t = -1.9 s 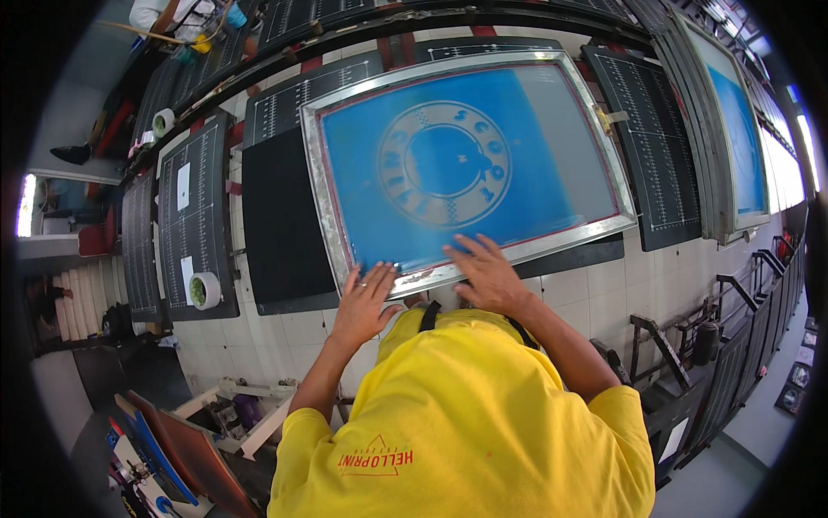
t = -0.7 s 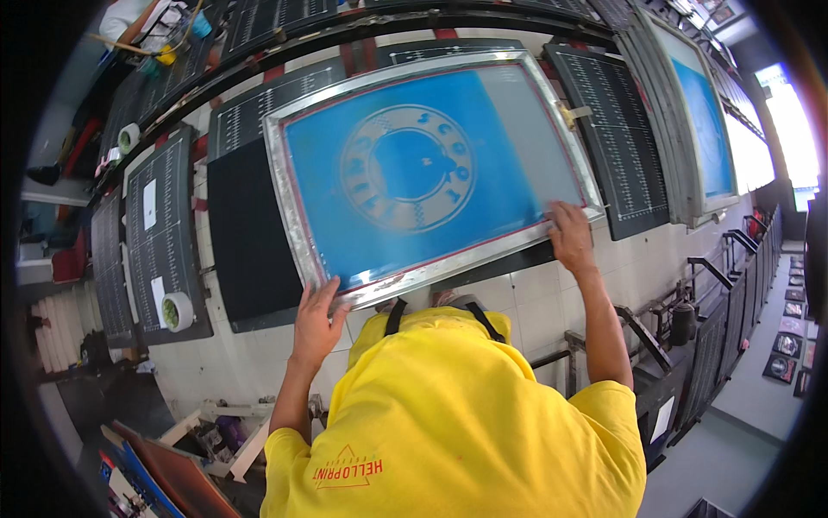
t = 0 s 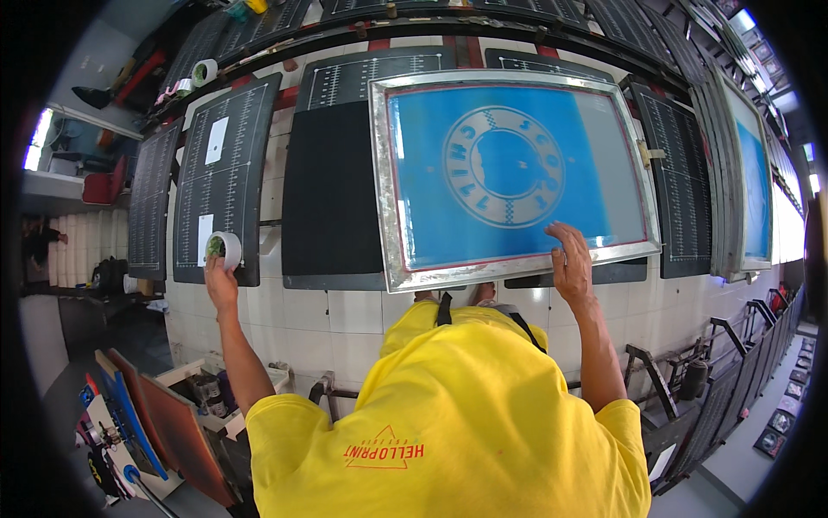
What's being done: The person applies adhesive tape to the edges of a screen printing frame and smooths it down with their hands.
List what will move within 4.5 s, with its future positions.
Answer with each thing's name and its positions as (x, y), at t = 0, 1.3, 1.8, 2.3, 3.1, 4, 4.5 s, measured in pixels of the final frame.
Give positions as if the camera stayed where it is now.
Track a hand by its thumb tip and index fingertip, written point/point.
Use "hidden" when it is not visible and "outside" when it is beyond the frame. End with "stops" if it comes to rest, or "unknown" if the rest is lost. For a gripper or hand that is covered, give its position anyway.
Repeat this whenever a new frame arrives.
roll of clear tape with green core: (222, 251) (462, 268) (491, 293) (457, 311) (398, 401) (246, 227) (229, 255)
left hand: (230, 267)/(221, 255) (445, 303)/(445, 290) (466, 331)/(464, 304) (456, 346)/(451, 309) (424, 446)/(392, 444) (252, 234)/(245, 231) (242, 248)/(231, 240)
right hand: (556, 247)/(554, 230) (484, 288)/(486, 271) (509, 304)/(515, 291) (563, 287)/(565, 286) (750, 294)/(752, 287) (774, 319)/(773, 308) (779, 345)/(778, 332)

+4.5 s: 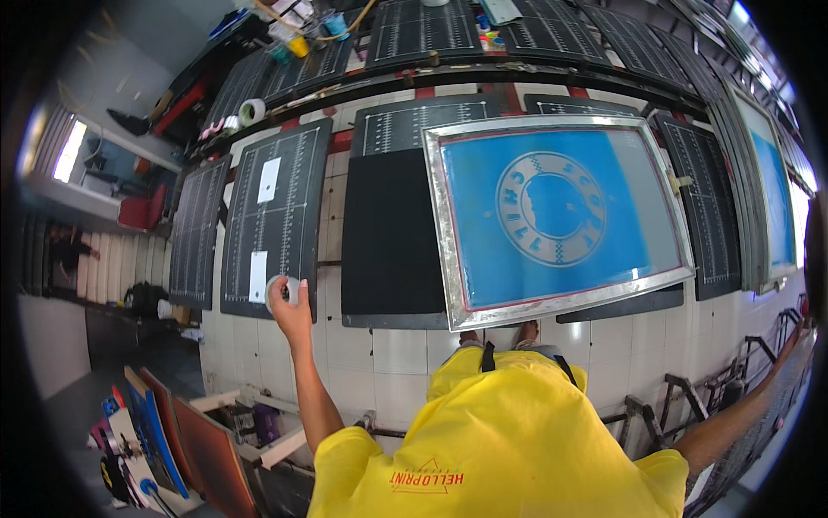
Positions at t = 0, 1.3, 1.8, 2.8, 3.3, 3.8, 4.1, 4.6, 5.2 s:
strip of clear tape: hidden hidden (555, 307) (538, 135) stops
left hand: (301, 286)/(289, 278) (407, 414)/(402, 418) (397, 258)/(388, 268) (432, 145)/(428, 149) (439, 147)/(431, 150) (439, 150)/(431, 155) stops

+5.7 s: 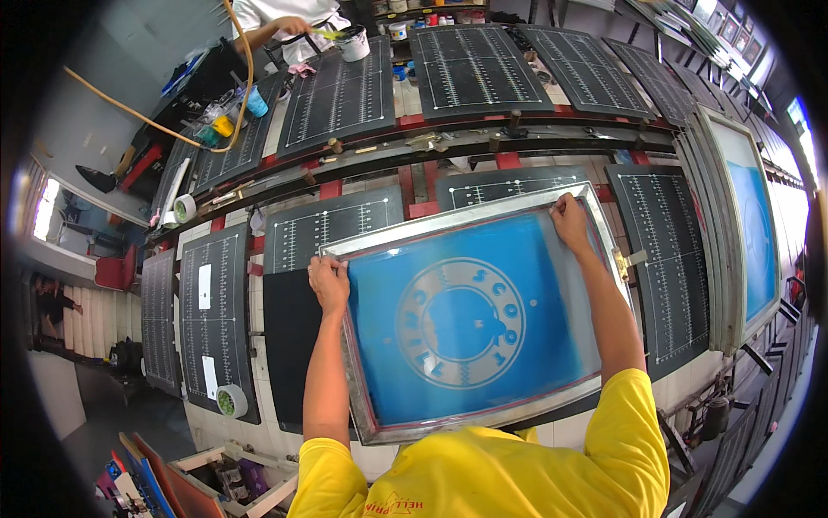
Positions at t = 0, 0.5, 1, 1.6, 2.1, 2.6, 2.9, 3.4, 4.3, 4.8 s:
left hand: (344, 264)/(336, 267) (341, 262)/(334, 269) (342, 261)/(334, 268) (343, 262)/(335, 268) (343, 263)/(336, 267) (345, 264)/(337, 268) (345, 264)/(339, 268) (345, 264)/(335, 263) (412, 275)/(407, 267) (436, 267)/(435, 252)
right hand: (551, 211)/(559, 206) (561, 206)/(566, 197) (554, 206)/(556, 206) (550, 210)/(554, 209) (551, 210)/(556, 207) (551, 210)/(555, 208) (550, 210)/(555, 208) (549, 211)/(554, 207) (489, 252)/(492, 244) (444, 263)/(445, 252)

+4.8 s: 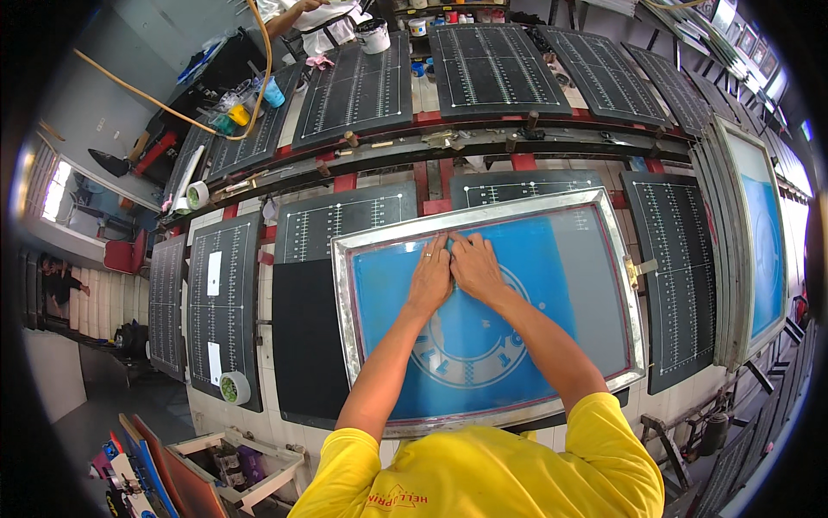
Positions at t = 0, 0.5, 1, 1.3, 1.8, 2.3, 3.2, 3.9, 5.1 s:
left hand: (447, 265)/(447, 250) (450, 264)/(447, 259) (404, 266)/(398, 256) (373, 266)/(366, 259) (366, 262)/(353, 260) (355, 258)/(334, 250) (341, 258)/(336, 248) (370, 251)/(353, 231) (365, 249)/(351, 234)
right hand: (455, 261)/(456, 251) (529, 242)/(533, 233) (560, 233)/(564, 226) (560, 232)/(564, 226) (550, 235)/(556, 228) (404, 284)/(403, 262) (371, 287)/(371, 259) (382, 277)/(378, 256) (451, 269)/(448, 254)

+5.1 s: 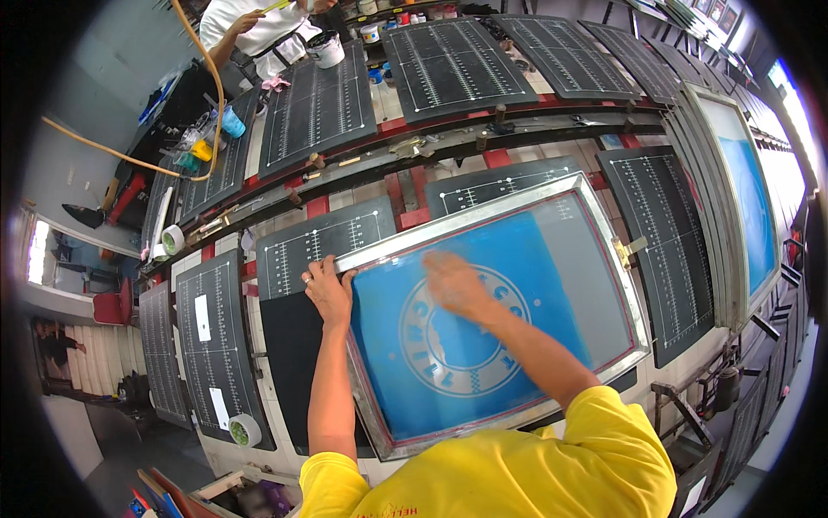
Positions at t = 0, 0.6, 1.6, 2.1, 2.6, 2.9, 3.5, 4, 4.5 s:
screen printing frame with blue stencil: (483, 319) (483, 319) (483, 319) (483, 319) (483, 319) (483, 319) (486, 314) (486, 309) (594, 230)
left hand: (349, 272)/(332, 259) (341, 274)/(333, 258) (330, 275)/(334, 254) (377, 294)/(372, 277) (371, 287)/(353, 279) (367, 272)/(353, 263) (379, 246)/(367, 230) (339, 218)/(318, 199) (445, 258)/(449, 256)
right hand: (439, 279)/(434, 264) (549, 224)/(547, 211) (580, 241)/(578, 233) (590, 365)/(585, 358) (561, 404)/(559, 396) (543, 421)/(533, 420) (480, 424)/(466, 425) (493, 443)/(488, 433) (622, 300)/(596, 272)

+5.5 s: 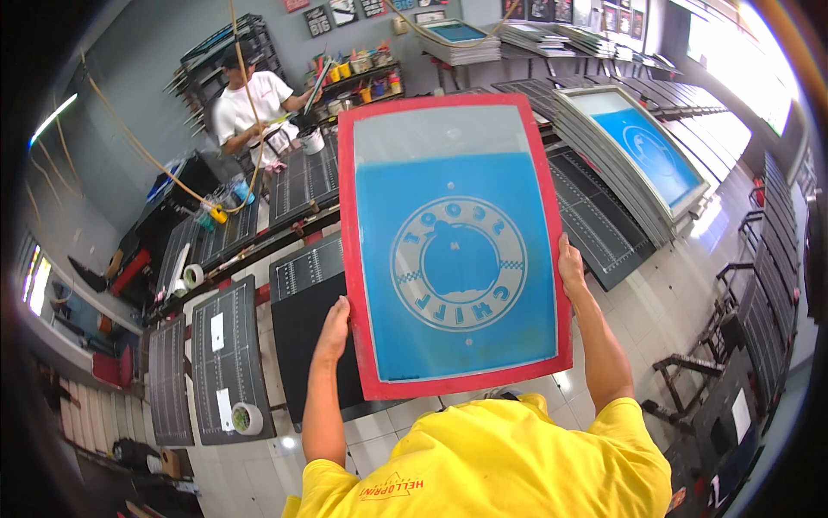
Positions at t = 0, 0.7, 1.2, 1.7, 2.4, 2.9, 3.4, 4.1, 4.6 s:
screen printing frame with blue stencil: (455, 243) (438, 267) stops
roll of clear tape with green core: (246, 418) (246, 418) (246, 418) (246, 418) (247, 415) (329, 360) (380, 356) (413, 355) (416, 358)
left hand: (341, 293)/(362, 293) (353, 319)/(364, 335) (355, 317)/(363, 332) (355, 321)/(352, 321) (257, 426)/(247, 420) (349, 387)/(338, 377) (401, 389)/(392, 378) (434, 389)/(423, 377) (444, 386)/(426, 385)
right hand: (566, 233)/(554, 248) (516, 235)/(518, 256) (516, 238)/(519, 259) (516, 242)/(522, 238) (496, 308)/(492, 301) (409, 357)/(397, 342) (417, 375)/(406, 357) (446, 374)/(434, 359) (451, 367)/(443, 343)

